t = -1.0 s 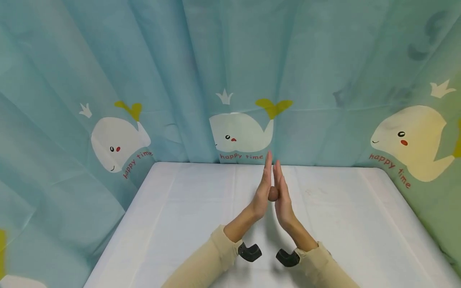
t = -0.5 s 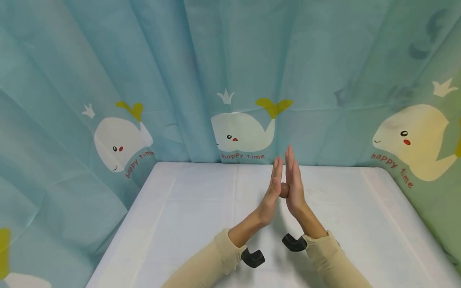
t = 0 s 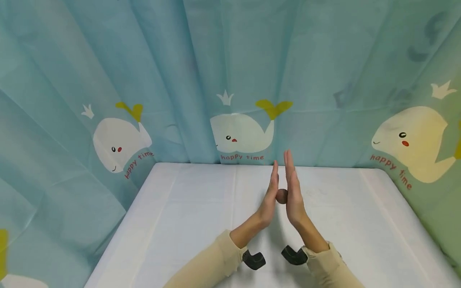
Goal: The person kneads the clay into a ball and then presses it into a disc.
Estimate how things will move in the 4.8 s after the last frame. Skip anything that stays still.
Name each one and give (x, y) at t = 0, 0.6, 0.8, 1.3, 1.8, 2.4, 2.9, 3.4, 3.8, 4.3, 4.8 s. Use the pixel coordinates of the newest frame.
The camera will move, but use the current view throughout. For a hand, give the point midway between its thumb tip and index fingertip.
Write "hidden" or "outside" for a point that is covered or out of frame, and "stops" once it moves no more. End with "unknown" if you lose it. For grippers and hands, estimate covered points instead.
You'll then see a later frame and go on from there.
brown clay ball: (282, 196) (282, 199) (283, 198) (280, 199) (272, 201) (272, 202) (272, 203) (281, 201) (270, 202) (277, 200) (268, 201)
left hand: (275, 168) (278, 170) (279, 168) (272, 172) (268, 167) (267, 167) (267, 160) (273, 172) (261, 159) (262, 169) (258, 165)
right hand: (292, 163) (294, 164) (291, 164) (287, 160) (278, 168) (280, 172) (280, 177) (292, 159) (274, 176) (281, 163) (271, 174)

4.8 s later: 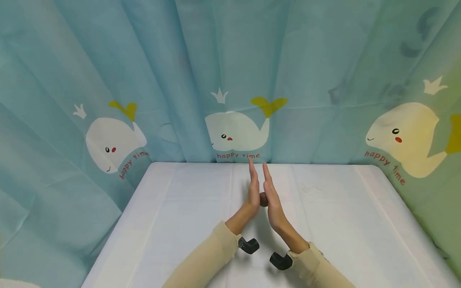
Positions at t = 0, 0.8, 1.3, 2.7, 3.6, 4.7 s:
left hand: (253, 163) (257, 169) (259, 167) (243, 177) (238, 176) (226, 173)
right hand: (267, 172) (273, 164) (274, 166) (299, 172) (300, 174) (295, 177)

